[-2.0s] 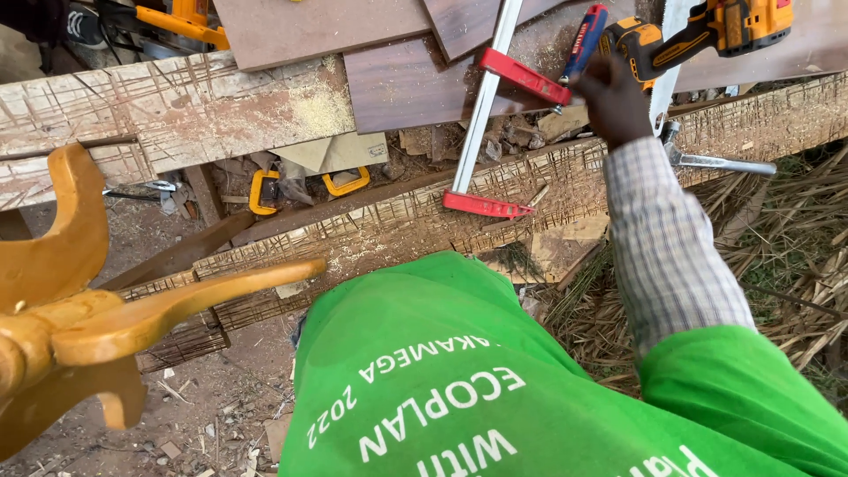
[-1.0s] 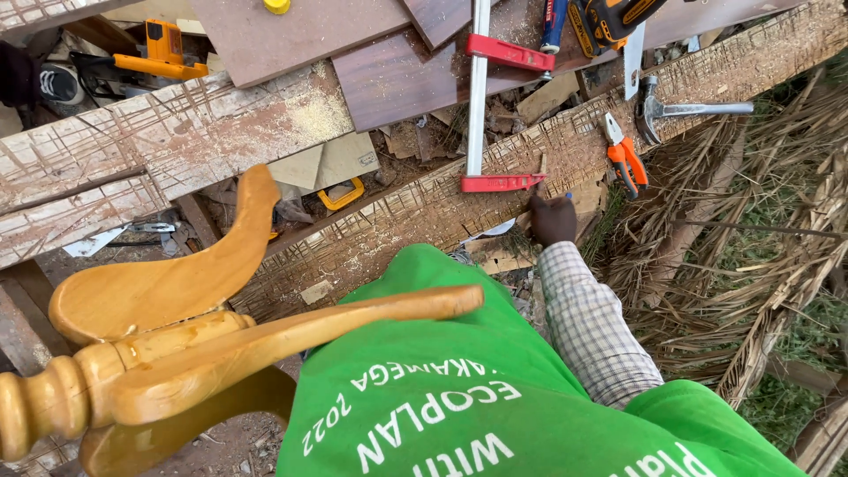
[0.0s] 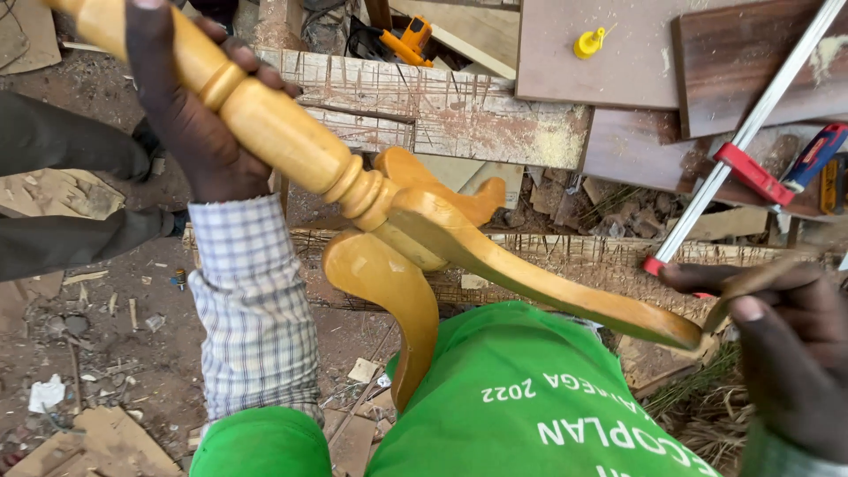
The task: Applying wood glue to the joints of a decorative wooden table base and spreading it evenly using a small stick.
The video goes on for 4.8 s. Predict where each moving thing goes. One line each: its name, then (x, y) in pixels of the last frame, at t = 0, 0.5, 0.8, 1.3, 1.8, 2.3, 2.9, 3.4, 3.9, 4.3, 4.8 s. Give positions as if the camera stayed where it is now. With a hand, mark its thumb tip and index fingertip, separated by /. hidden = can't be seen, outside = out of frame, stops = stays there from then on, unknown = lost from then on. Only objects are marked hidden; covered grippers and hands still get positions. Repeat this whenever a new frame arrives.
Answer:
turned wooden table base with curved legs: (378, 205) (479, 189) (536, 190) (553, 180) (512, 180) (506, 183) (516, 172) (513, 180) (521, 183) stops
small wooden stick: (749, 282) (797, 135) (803, 77) (795, 26) (719, 7) (697, 19) (679, 11) (684, 32) (692, 54) hidden hidden
left hand: (155, 6)/(214, 32) (326, 3)/(350, 31) (419, 5)/(412, 33) (443, 67)/(427, 82) (406, 115)/(407, 123) (396, 127)/(402, 139) (417, 126)/(418, 145) (444, 177)/(428, 213) (508, 200)/(541, 126) (508, 202)/(543, 130) (507, 204)/(538, 134)
right hand: (742, 309)/(745, 292) (773, 192)/(780, 198) (795, 128)/(801, 132) (800, 71)/(797, 67) (739, 44)/(748, 42) (712, 36)/(719, 37) (689, 39)/(697, 39) (685, 59)/(683, 59) (699, 60)/(694, 64) (717, 60)/(710, 67) (711, 60)/(703, 70)

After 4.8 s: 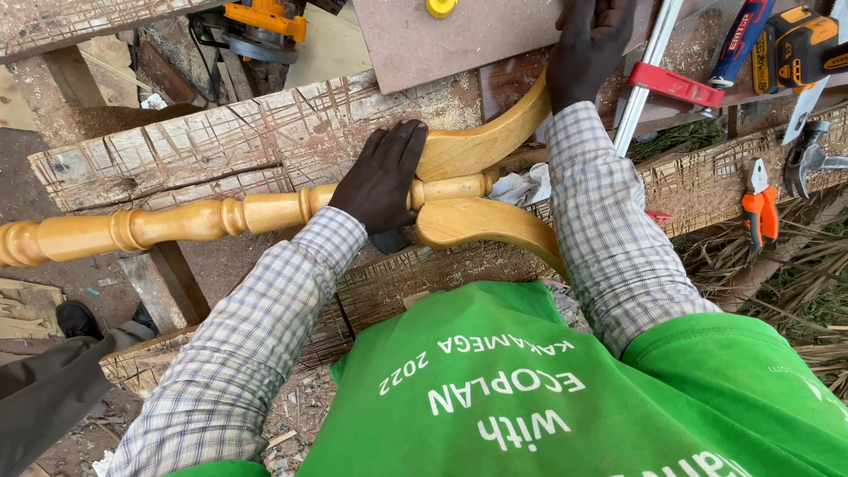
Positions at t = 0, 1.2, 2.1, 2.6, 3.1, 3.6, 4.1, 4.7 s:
turned wooden table base with curved legs: (421, 195) (414, 225) (411, 244) (410, 242) (411, 237) (411, 245) (414, 243) (407, 248)
left hand: (422, 210)/(423, 129) (400, 243)/(389, 208) (405, 210)/(394, 207) (404, 198)/(384, 197) (403, 194)/(379, 189) (405, 193)/(378, 190) (407, 193)/(377, 196) outside
right hand: outside/(581, 1) outside/(589, 33) outside/(558, 19) (569, 5)/(574, 7) unknown

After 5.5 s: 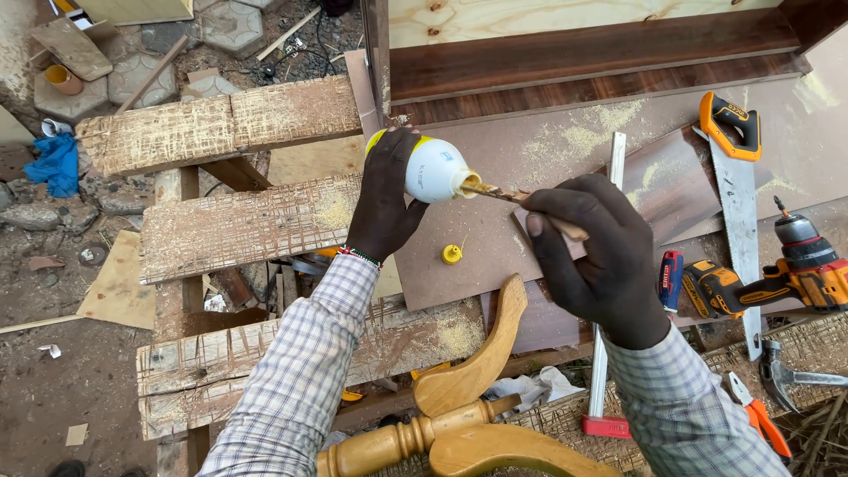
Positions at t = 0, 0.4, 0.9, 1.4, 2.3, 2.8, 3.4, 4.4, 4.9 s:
small wooden stick: (523, 201) (542, 213) (539, 225) (547, 211) (543, 270) (512, 338) (468, 371) (519, 386) (509, 397)
white glue bottle with yellow label: (421, 167) (415, 159) (423, 157) (421, 164) (419, 234) (410, 318) (386, 350) (358, 333) (356, 336)
left hand: (434, 189)/(415, 139) (422, 172)/(411, 123) (418, 173)/(432, 118) (415, 181)/(434, 129) (418, 256)/(419, 203) (410, 341)/(396, 292) (390, 377)/(363, 329) (369, 378)/(336, 320) (394, 404)/(387, 406)
right hand: (538, 216)/(531, 203) (562, 238)/(554, 224) (536, 237)/(525, 224) (546, 210)/(528, 210) (573, 255)/(545, 259) (522, 335)/(514, 327) (474, 364)/(475, 364) (548, 369)/(543, 392) (533, 379)/(521, 390)

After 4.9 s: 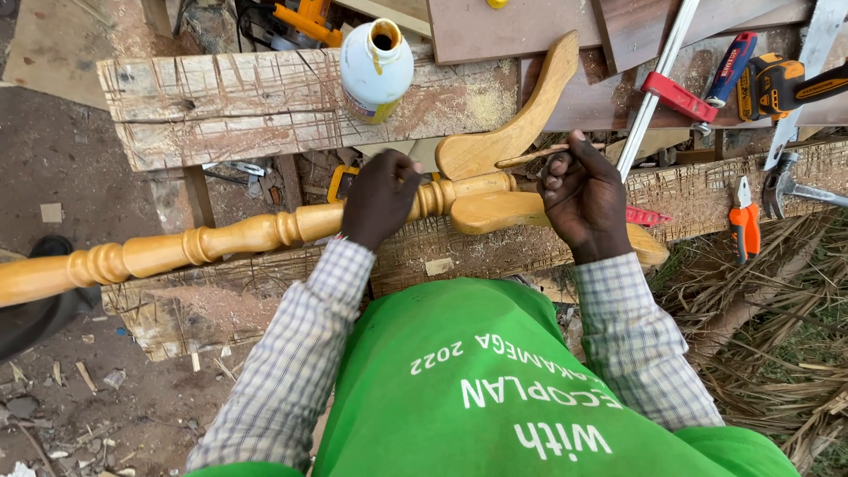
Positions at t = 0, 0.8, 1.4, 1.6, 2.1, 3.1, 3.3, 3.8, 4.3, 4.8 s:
small wooden stick: (546, 152) (526, 156) (507, 160) (507, 160) (520, 161) (539, 149) (529, 151) (556, 155) stops
left hand: (414, 161)/(404, 166) (452, 140)/(433, 162) (450, 141)/(435, 162) (450, 141)/(434, 161) (449, 141)/(433, 162) (448, 140)/(429, 165) (450, 139)/(434, 162) stops
right hand: (577, 134)/(563, 143) (535, 141)/(525, 150) (515, 143)/(513, 151) (511, 142)/(512, 150) (524, 141)/(529, 149) (536, 133)/(542, 144) (526, 137)/(533, 148) (563, 140)/(566, 146) (547, 151)/(550, 153) (548, 142)/(552, 147)

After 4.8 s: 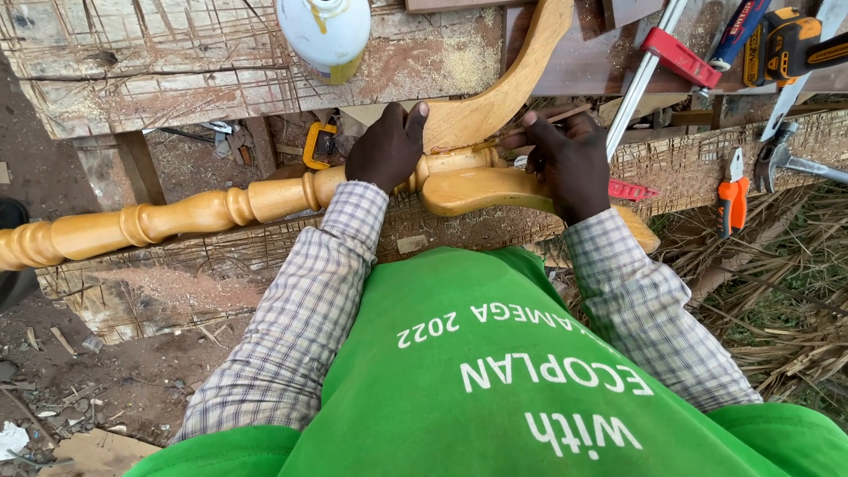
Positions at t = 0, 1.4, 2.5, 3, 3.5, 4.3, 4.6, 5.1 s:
small wooden stick: (530, 127) (527, 133) (484, 140) (473, 151) (476, 152) (495, 148) (502, 156) (496, 165)
left hand: (421, 101)/(408, 130) (423, 104)/(408, 133) (421, 103)/(406, 133) (420, 104)/(407, 132) (420, 103)/(407, 132) (424, 109)/(405, 138) (429, 118)/(395, 153) (425, 116)/(390, 140)
right hand: (528, 112)/(531, 118) (526, 120)/(529, 126) (472, 135)/(479, 137) (472, 151)/(469, 144) (492, 155)/(484, 148) (493, 156)/(494, 147) (497, 160)/(500, 154) (499, 163)/(500, 163)

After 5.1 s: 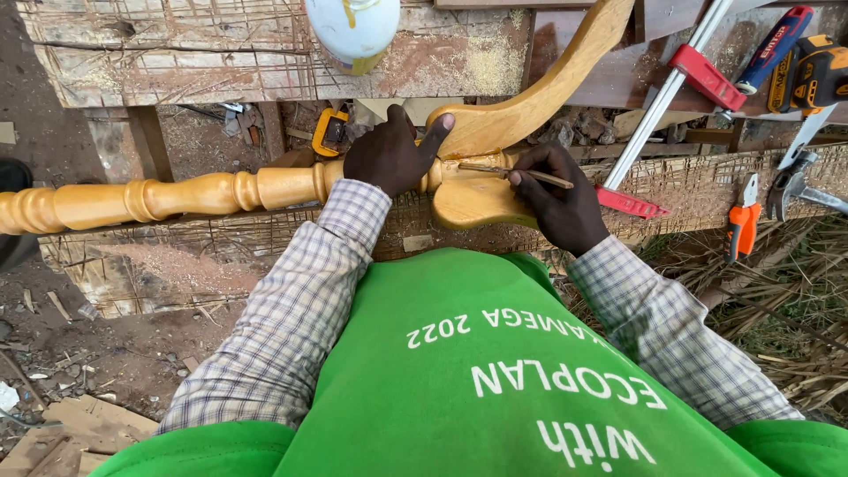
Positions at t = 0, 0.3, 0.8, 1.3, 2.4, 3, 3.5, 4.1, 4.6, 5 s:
small wooden stick: (514, 172) (508, 167) (517, 161) (499, 167) (521, 160) (525, 145) (558, 164) (571, 161) (559, 159) (494, 165)
right hand: (517, 171)/(519, 171) (512, 165)/(512, 165) (516, 159)/(522, 159) (499, 164)/(503, 163) (519, 160)/(526, 159) (506, 151)/(514, 152) (540, 164)/(546, 166) (567, 158)/(570, 161) (561, 157)/(560, 159) (503, 160)/(502, 160)

